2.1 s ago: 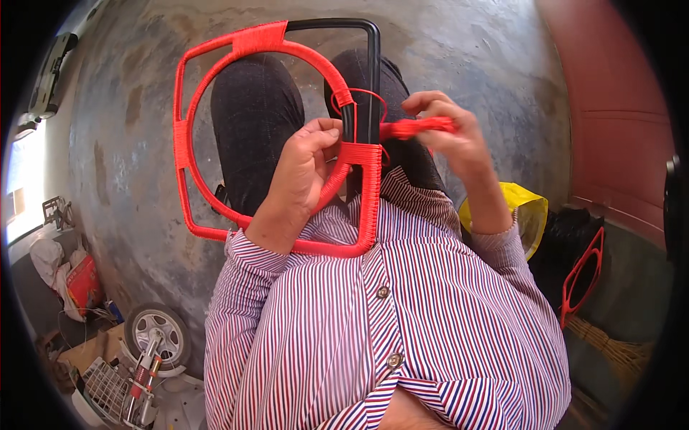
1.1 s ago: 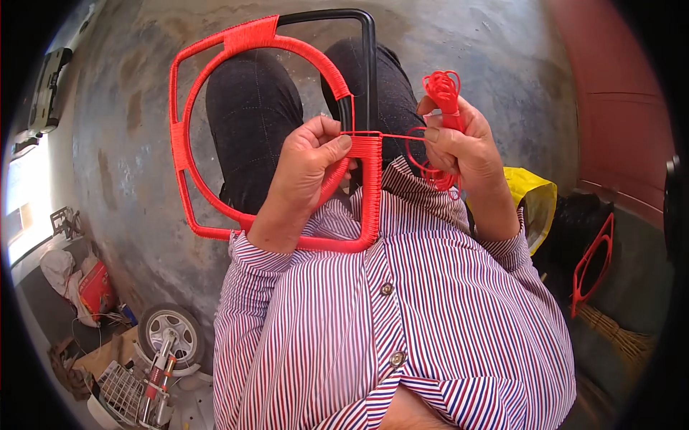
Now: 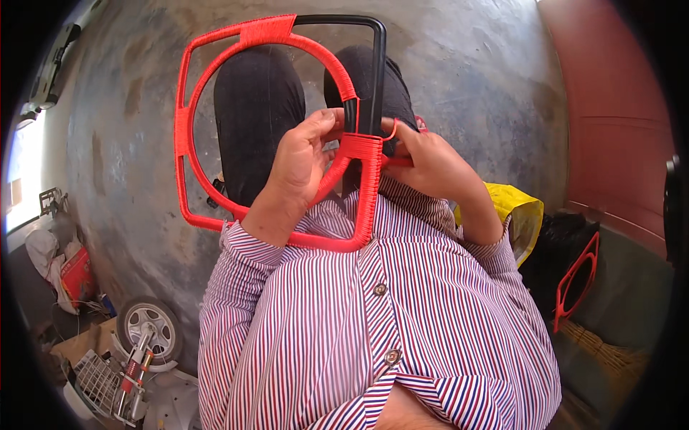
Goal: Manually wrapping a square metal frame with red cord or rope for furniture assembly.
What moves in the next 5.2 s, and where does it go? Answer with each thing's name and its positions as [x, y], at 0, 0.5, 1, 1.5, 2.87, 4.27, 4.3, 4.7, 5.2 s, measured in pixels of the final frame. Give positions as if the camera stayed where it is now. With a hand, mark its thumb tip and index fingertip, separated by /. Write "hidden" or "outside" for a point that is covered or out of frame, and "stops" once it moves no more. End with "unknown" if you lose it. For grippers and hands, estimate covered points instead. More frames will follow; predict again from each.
bundle of red cord: [401, 161] [349, 114] [393, 108] [538, 122] [431, 147] [437, 132] [448, 134] [500, 123] [439, 133]
left hand: [330, 113]/[348, 115] [309, 111]/[320, 111] [302, 113]/[323, 117] [327, 107]/[346, 100] [338, 137]/[345, 138] [343, 124]/[349, 115] [343, 123]/[349, 114] [344, 130]/[353, 119] [352, 137]/[346, 135]
right hand: [394, 165]/[387, 128] [388, 110]/[392, 84] [406, 115]/[406, 100] [553, 113]/[544, 105] [418, 157]/[423, 166] [452, 128]/[442, 117] [476, 133]/[466, 122] [513, 104]/[499, 100] [427, 139]/[427, 119]

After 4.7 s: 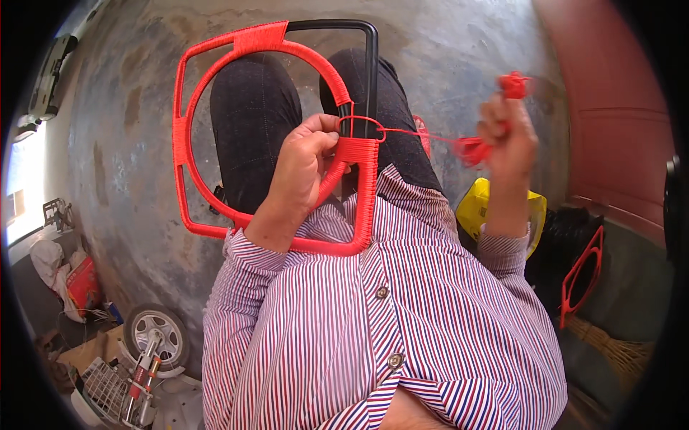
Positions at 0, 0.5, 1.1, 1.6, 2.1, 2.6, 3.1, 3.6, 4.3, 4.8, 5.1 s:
bundle of red cord: [496, 120] [435, 133] [531, 116] [469, 154] [356, 124] [362, 104] [536, 126] [404, 140] [434, 146] [394, 86] [356, 99]
left hand: [339, 134]/[348, 123] [347, 141]/[342, 139] [332, 122]/[345, 125] [327, 118]/[343, 119] [328, 118]/[341, 119] [303, 125]/[321, 130] [311, 107]/[333, 103] [325, 128]/[351, 114] [333, 136]/[336, 137] [313, 116]/[330, 107] [334, 127]/[330, 115]
right hand: [508, 100]/[495, 97] [423, 140]/[421, 120] [534, 96]/[525, 92] [483, 160]/[465, 142] [376, 133]/[377, 112] [366, 115]/[359, 92] [546, 106]/[535, 106] [404, 131]/[398, 131] [428, 150]/[430, 157] [404, 95]/[403, 84] [364, 106]/[368, 85]

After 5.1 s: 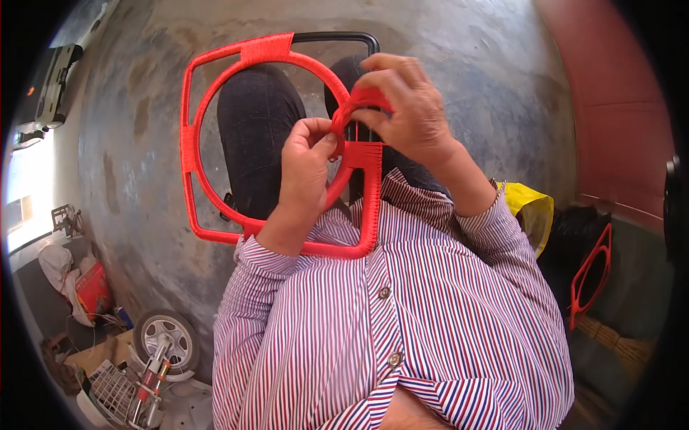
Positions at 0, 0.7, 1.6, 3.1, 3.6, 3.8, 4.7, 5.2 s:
bundle of red cord: [357, 105] [427, 133] [421, 136] [369, 132] [331, 130] [373, 108] [412, 129] [430, 139]
left hand: [337, 134]/[334, 122] [344, 135]/[348, 125] [348, 142]/[347, 138] [347, 134]/[353, 130] [323, 131]/[326, 132] [308, 131]/[320, 129] [331, 134]/[359, 115] [333, 135]/[352, 131]
right hand: [365, 112]/[368, 92] [444, 133]/[443, 127] [404, 135]/[405, 118] [371, 148]/[369, 125] [358, 133]/[350, 106] [374, 123]/[369, 108] [411, 126]/[410, 136] [419, 135]/[423, 144]

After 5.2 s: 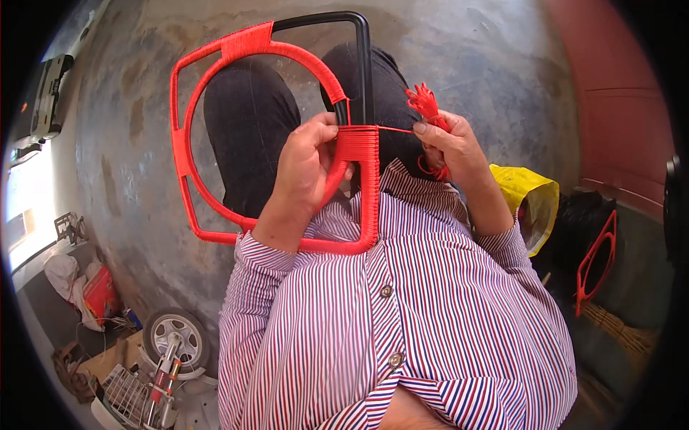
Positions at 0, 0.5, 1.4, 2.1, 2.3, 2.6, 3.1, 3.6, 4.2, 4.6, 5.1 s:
bundle of red cord: [432, 127] [429, 135] [323, 118] [405, 108] [494, 139] [529, 109] [447, 97] [454, 101] [403, 128] [461, 124] [402, 135]
left hand: [329, 128]/[349, 122] [335, 132]/[335, 136] [329, 116]/[325, 104] [344, 129]/[348, 117] [340, 125]/[347, 112] [337, 125]/[346, 114] [345, 131]/[349, 123] [338, 127]/[344, 121] [333, 145]/[350, 137] [336, 150]/[347, 141] [334, 149]/[344, 140]
right hand: [420, 123]/[425, 133] [419, 143]/[416, 148] [354, 111]/[336, 84] [414, 121]/[405, 114] [530, 121]/[512, 119] [532, 91]/[524, 89] [432, 97]/[425, 81] [446, 88]/[433, 77] [385, 128]/[386, 129] [442, 119]/[441, 111] [379, 150]/[385, 153]

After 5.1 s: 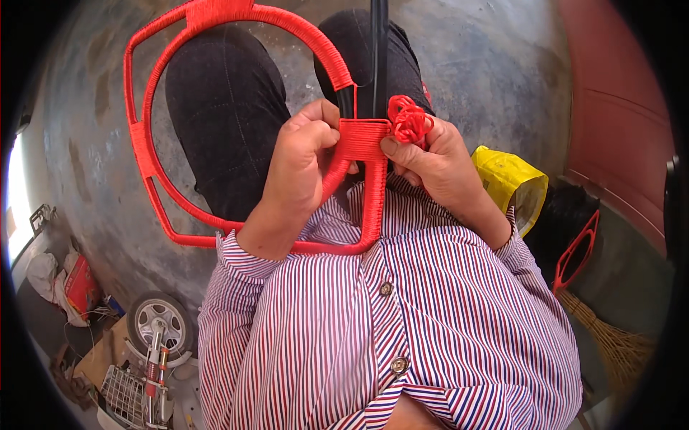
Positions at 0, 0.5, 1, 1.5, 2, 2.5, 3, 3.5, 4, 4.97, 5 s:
bundle of red cord: [410, 127] [408, 119] [413, 115] [406, 115] [412, 115] [460, 119] [557, 120] [384, 105] [332, 107] [405, 102] [403, 105]
left hand: [330, 137]/[343, 127] [334, 136]/[341, 131] [334, 134]/[343, 128] [333, 125]/[336, 123] [337, 120]/[338, 117] [331, 114]/[345, 103] [319, 105]/[338, 97] [335, 104]/[351, 96] [318, 109]/[330, 107] [320, 100]/[351, 85] [321, 102]/[352, 87]
right hand: [384, 142]/[388, 143] [383, 128]/[385, 131] [388, 117]/[390, 119] [380, 117]/[383, 117] [387, 120]/[393, 127] [455, 110]/[453, 117] [575, 106]/[568, 96] [371, 121]/[367, 75] [348, 117]/[337, 89] [417, 105]/[413, 114] [408, 108]/[410, 119]

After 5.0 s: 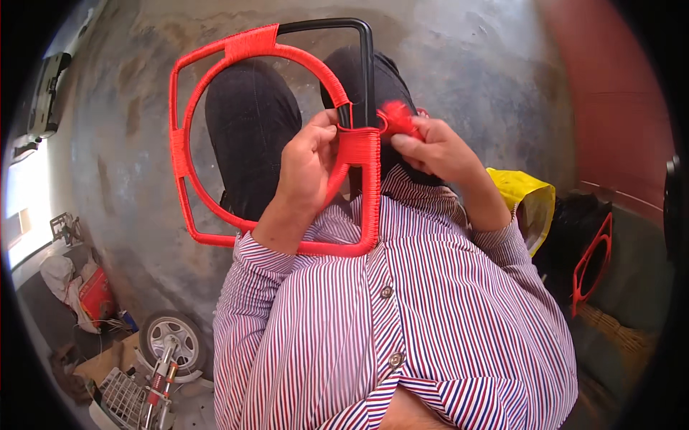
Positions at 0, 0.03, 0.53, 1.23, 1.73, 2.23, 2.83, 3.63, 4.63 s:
bundle of red cord: [402, 124] [400, 126] [440, 125] [339, 101] [321, 83] [449, 129] [408, 116] [568, 135] [321, 122]
left hand: [327, 123]/[353, 111] [328, 125]/[354, 112] [333, 131]/[350, 120] [315, 115]/[311, 91] [342, 133]/[341, 121] [334, 124]/[342, 114] [345, 131]/[350, 127] [321, 112]/[345, 118] [310, 119]/[326, 126]
right hand: [412, 125]/[411, 134] [405, 129]/[408, 138] [426, 129]/[435, 141] [367, 110]/[354, 85] [378, 134]/[377, 116] [512, 117]/[498, 120] [391, 118]/[390, 107] [586, 118]/[578, 108] [354, 130]/[343, 97]

